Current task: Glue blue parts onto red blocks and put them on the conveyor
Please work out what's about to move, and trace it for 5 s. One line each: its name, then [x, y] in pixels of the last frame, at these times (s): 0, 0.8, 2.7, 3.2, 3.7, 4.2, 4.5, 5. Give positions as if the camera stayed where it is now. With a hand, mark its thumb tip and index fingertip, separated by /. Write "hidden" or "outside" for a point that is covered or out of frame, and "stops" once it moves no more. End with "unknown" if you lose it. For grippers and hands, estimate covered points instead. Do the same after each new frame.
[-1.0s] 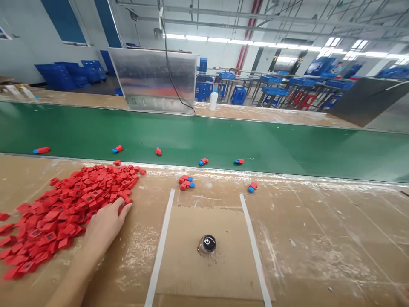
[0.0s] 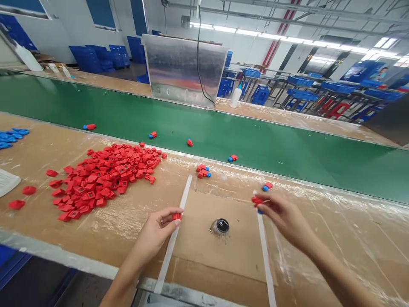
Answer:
red block: [177, 217] [211, 249] hidden hidden hidden hidden hidden hidden
red and blue piece: [258, 204] [230, 231] hidden hidden hidden hidden hidden hidden
red block: hidden hidden [149, 176] [158, 191] [163, 207] [184, 227] [203, 240] [211, 251]
red and blue piece: [233, 159] [233, 159] [233, 159] [233, 159] [283, 161] [280, 245] [249, 251] [226, 242]
left hand: [182, 220]/[184, 214] [217, 260]/[214, 250] [154, 179]/[154, 178] [159, 191]/[161, 186] [166, 209]/[167, 209] [192, 232]/[187, 229] [207, 247]/[209, 240] [218, 264]/[216, 258]
right hand: [259, 202]/[254, 196] [234, 233]/[226, 229] unknown

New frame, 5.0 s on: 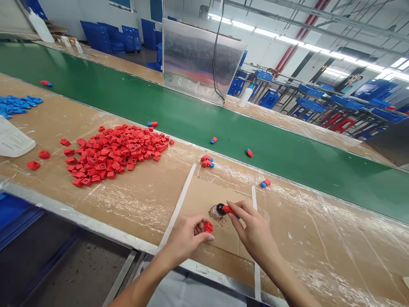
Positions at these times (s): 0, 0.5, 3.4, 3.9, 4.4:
red and blue piece: [153, 125] [153, 125] [153, 125] [153, 125] [202, 127]
red and blue piece: [213, 140] [213, 140] [249, 152] hidden hidden
right hand: [232, 213]/[224, 204] [235, 216]/[226, 206] [247, 150]/[250, 149] [231, 157]/[231, 152] [199, 141]/[200, 139]

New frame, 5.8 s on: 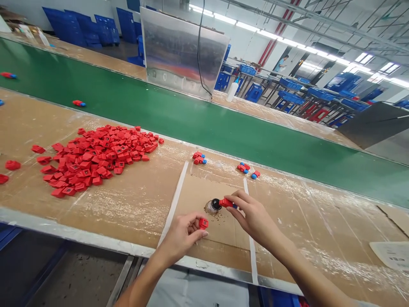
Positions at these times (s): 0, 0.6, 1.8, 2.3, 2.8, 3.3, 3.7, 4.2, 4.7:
red and blue piece: [228, 203] [225, 205] [214, 232] hidden hidden hidden hidden hidden hidden
red and blue piece: [242, 170] [242, 170] [242, 170] [242, 170] [242, 170] [239, 173] [233, 176] [229, 202] [225, 206]
red block: hidden hidden hidden hidden [146, 171] [166, 198] [189, 210] [197, 218] [202, 225]
left hand: [207, 233]/[208, 227] [208, 233]/[208, 229] [207, 244]/[214, 230] [138, 159]/[138, 153] [147, 171]/[147, 169] [167, 201]/[171, 198] [191, 213]/[193, 212] [201, 223]/[201, 219] [206, 232]/[206, 229]
right hand: [229, 205]/[223, 201] [227, 207]/[222, 203] [215, 234]/[207, 231] unknown

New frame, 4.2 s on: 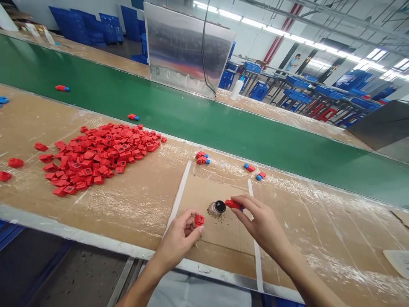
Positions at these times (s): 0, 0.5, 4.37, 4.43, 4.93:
red block: [199, 220] [205, 228] hidden hidden hidden
red block: hidden hidden [201, 213] [203, 220] [210, 229]
red and blue piece: [261, 177] [261, 177] [254, 199] [247, 204] [227, 207]
left hand: [204, 226]/[204, 222] [209, 235]/[209, 232] [205, 222]/[201, 222] [207, 224]/[202, 223] [218, 238]/[211, 232]
right hand: [236, 208]/[231, 202] [232, 211]/[225, 207] [257, 202]/[255, 194] [252, 207]/[248, 200] [229, 210]/[222, 205]

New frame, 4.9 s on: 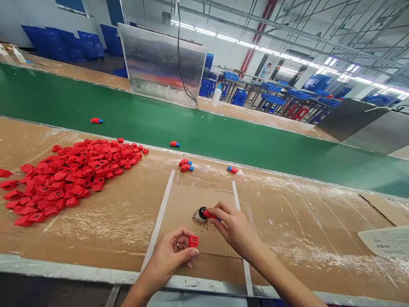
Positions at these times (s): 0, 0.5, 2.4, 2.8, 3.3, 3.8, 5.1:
red and blue piece: [211, 215] [213, 241] hidden hidden hidden hidden hidden
red block: hidden hidden hidden [148, 196] [164, 212] [189, 234] [196, 247]
red and blue piece: [174, 144] [174, 144] [174, 144] [201, 147] [211, 171] [206, 221] [194, 250]
left hand: [201, 250]/[196, 244] [206, 253]/[207, 249] [144, 171]/[145, 171] [146, 196]/[151, 198] [168, 214]/[167, 202] [192, 242]/[194, 228] [199, 258]/[206, 247]
right hand: [212, 217]/[205, 214] [220, 245]/[212, 235] [249, 170]/[247, 166] [203, 153]/[204, 153] [220, 178]/[218, 177] [214, 219]/[210, 212] [206, 249]/[200, 244]

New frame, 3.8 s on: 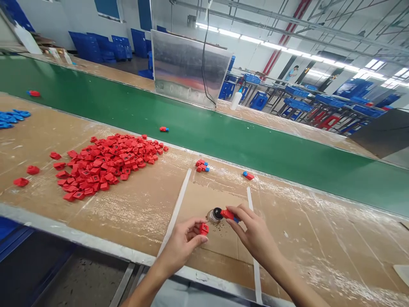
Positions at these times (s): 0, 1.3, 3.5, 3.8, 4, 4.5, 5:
red and blue piece: [248, 176] [248, 176] [247, 173] [252, 185] [259, 194] [256, 206] [234, 211]
red block: [204, 229] [209, 241] hidden hidden hidden hidden hidden
red and blue piece: [229, 215] [215, 240] hidden hidden hidden hidden hidden
red block: hidden hidden [97, 199] [130, 212] [176, 219] [209, 233] [205, 234]
left hand: [207, 236]/[209, 224] [212, 251]/[219, 243] [101, 197]/[100, 193] [136, 216]/[131, 207] [180, 225]/[179, 218] [213, 242]/[212, 236] [210, 242]/[209, 235]
right hand: [229, 217]/[226, 210] [220, 244]/[214, 239] [250, 176]/[250, 171] [256, 186]/[250, 186] [261, 198]/[251, 198] [256, 207]/[251, 201] [235, 213]/[230, 207]

